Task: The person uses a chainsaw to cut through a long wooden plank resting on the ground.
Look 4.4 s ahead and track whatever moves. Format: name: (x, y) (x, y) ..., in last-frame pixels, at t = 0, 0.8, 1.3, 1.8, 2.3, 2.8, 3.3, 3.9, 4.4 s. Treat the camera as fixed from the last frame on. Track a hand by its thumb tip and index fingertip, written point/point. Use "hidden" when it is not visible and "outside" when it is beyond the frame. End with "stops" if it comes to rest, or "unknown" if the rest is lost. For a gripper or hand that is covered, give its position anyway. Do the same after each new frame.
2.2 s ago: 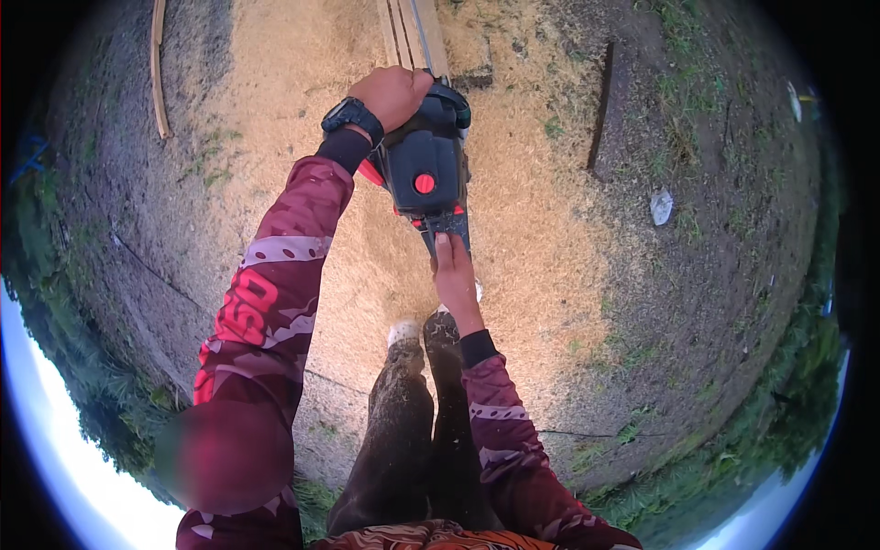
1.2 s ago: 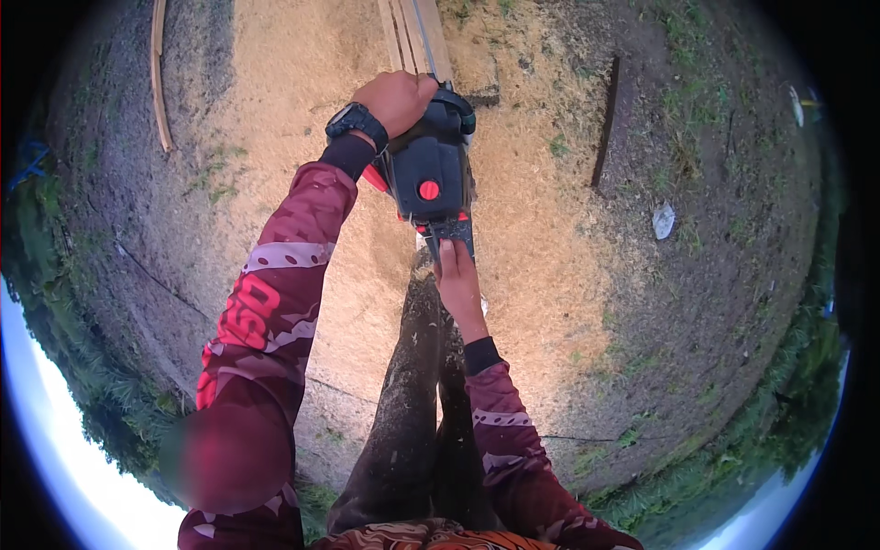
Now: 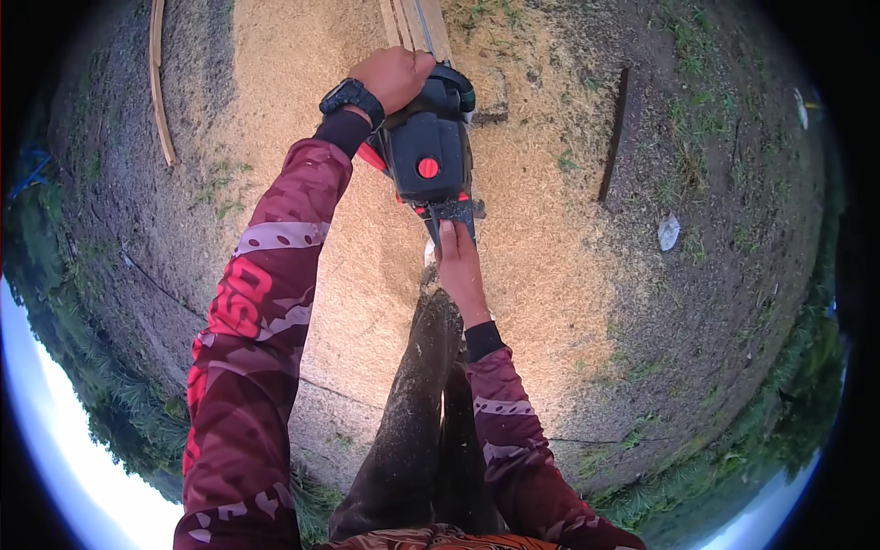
black and red chainsaw: (426, 140) (423, 110) (422, 112) (416, 88) (411, 68) (413, 71) (409, 43) (407, 33) (403, 27)
left hand: (431, 58)/(412, 68) (416, 35)/(410, 41) (417, 38)/(412, 41) (411, 16)/(403, 24) outside/(394, 4) outside/(395, 11) outside outside outside
right hand: (449, 221)/(441, 228) (446, 191)/(439, 202) (442, 192)/(435, 202) (438, 166)/(430, 176) (433, 149)/(427, 164) (434, 149)/(427, 158) (431, 118)/(423, 134) (431, 103)/(422, 118) (425, 95)/(416, 107)

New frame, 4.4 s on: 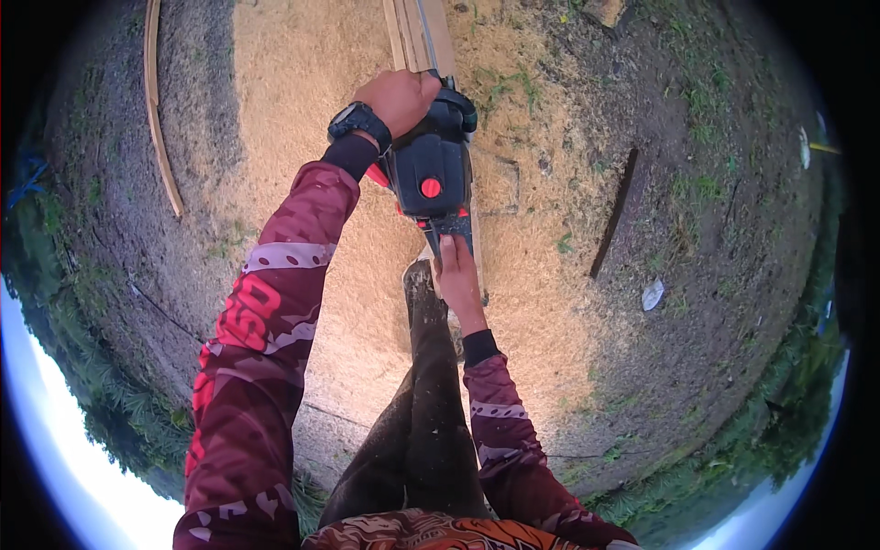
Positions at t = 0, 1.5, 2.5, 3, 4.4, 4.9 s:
black and red chainsaw: (429, 161) (421, 106) (417, 78) (413, 52) (408, 17) (405, 17)
left hand: (424, 82)/(413, 88) (420, 28)/(405, 38) (415, 7)/(402, 14) outside outside outside
right hand: (446, 235)/(437, 238) (440, 182)/(432, 194) (440, 155)/(430, 165) (432, 130)/(424, 141) (431, 85)/(421, 103) (427, 84)/(417, 99)

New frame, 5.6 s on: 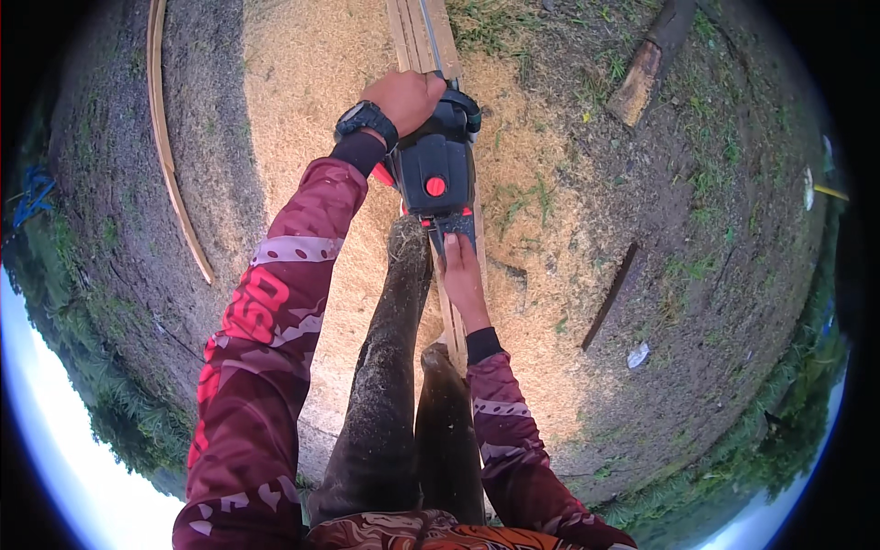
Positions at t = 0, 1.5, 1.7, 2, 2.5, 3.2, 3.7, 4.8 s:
black and red chainsaw: (435, 159) (422, 109) (426, 113) (424, 107) (421, 88) (415, 64) (413, 57) (405, 21)
left hand: (437, 85)/(420, 89) (422, 33)/(409, 42) (427, 38)/(412, 49) (426, 32)/(410, 41) (418, 18)/(408, 24) outside/(403, 3) outside outside
right hand: (453, 232)/(443, 240) (443, 185)/(433, 195) (441, 189)/(433, 195) (443, 185)/(434, 190) (440, 162)/(430, 172) (433, 139)/(424, 153) (432, 130)/(424, 142) (422, 90)/(415, 104)

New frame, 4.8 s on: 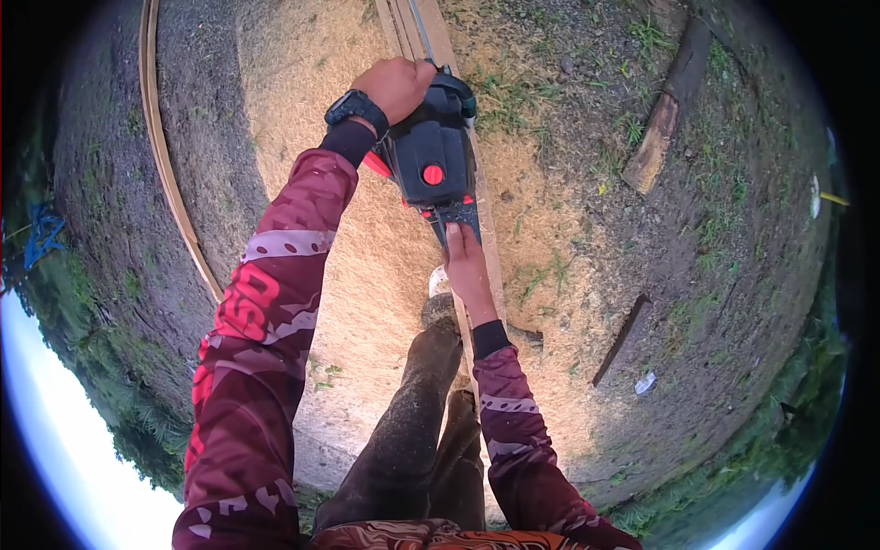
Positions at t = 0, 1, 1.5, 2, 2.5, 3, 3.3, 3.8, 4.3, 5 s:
black and red chainsaw: (430, 147) (425, 130) (419, 101) (420, 104) (415, 88) (408, 71) (407, 63) (403, 52) (403, 45) (396, 22)
left hand: (427, 70)/(416, 78) (422, 50)/(410, 62) (417, 22)/(403, 34) (414, 27)/(402, 36) (409, 15)/(397, 24) outside/(391, 10) outside/(390, 7) outside outside outside
right hand: (452, 223)/(444, 231) (449, 207)/(441, 214) (443, 183)/(435, 190) (445, 181)/(437, 191) (436, 164)/(430, 172) (432, 148)/(426, 154) (430, 136)/(423, 148) (428, 123)/(420, 138) (428, 114)/(420, 130) (419, 91)/(413, 105)

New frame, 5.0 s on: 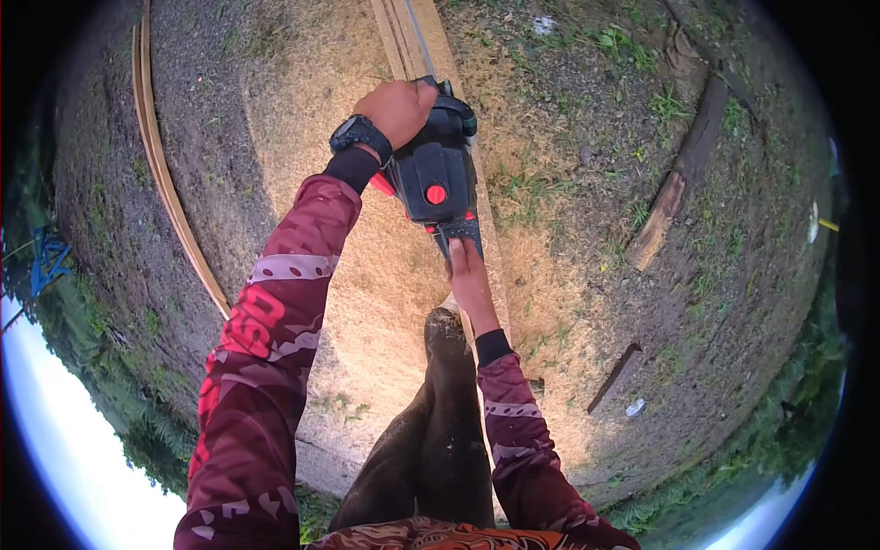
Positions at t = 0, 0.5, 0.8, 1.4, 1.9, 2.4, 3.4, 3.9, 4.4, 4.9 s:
black and red chainsaw: (433, 166) (425, 138) (426, 143) (421, 118) (414, 100) (415, 95) (406, 63) (399, 53) stops
left hand: (429, 89)/(412, 102) (420, 61)/(405, 71) (419, 63)/(405, 75) (414, 40)/(400, 53) (405, 23)/(392, 33) (406, 19)/(392, 35) outside/(386, 4) outside outside outside/(377, 0)
right hand: (454, 239)/(447, 244) (449, 213)/(441, 219) (451, 216)/(443, 226) (447, 192)/(438, 203) (440, 178)/(432, 187) (438, 172)/(432, 181) (433, 139)/(426, 148) (424, 129)/(418, 137) (427, 133)/(427, 139) (428, 133)/(426, 140)

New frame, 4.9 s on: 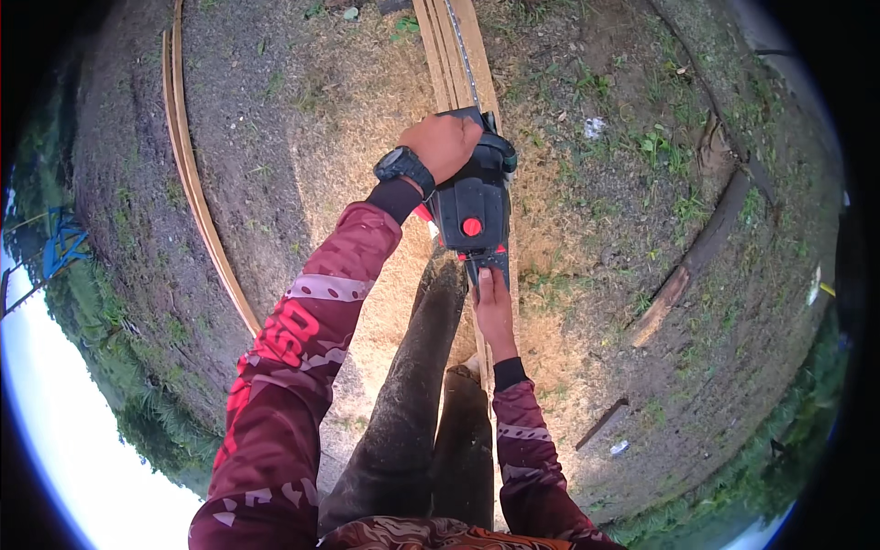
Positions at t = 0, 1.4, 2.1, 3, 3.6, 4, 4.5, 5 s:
black and red chainsaw: (472, 198) (464, 160) (459, 141) (457, 119) (459, 126) (453, 92) (457, 111) (460, 139)
left hand: (473, 121)/(455, 139) (465, 85)/(450, 91) (459, 66)/(445, 70) (455, 43)/(441, 52) (457, 51)/(445, 59) (448, 21)/(437, 25) (448, 42)/(443, 42) (454, 69)/(446, 70)
right hand: (483, 271)/(478, 266) (478, 235)/(473, 234) (474, 217)/(469, 219) (479, 196)/(468, 202) (480, 201)/(469, 208) (473, 170)/(463, 179) (475, 192)/(467, 199) (481, 219)/(472, 225)

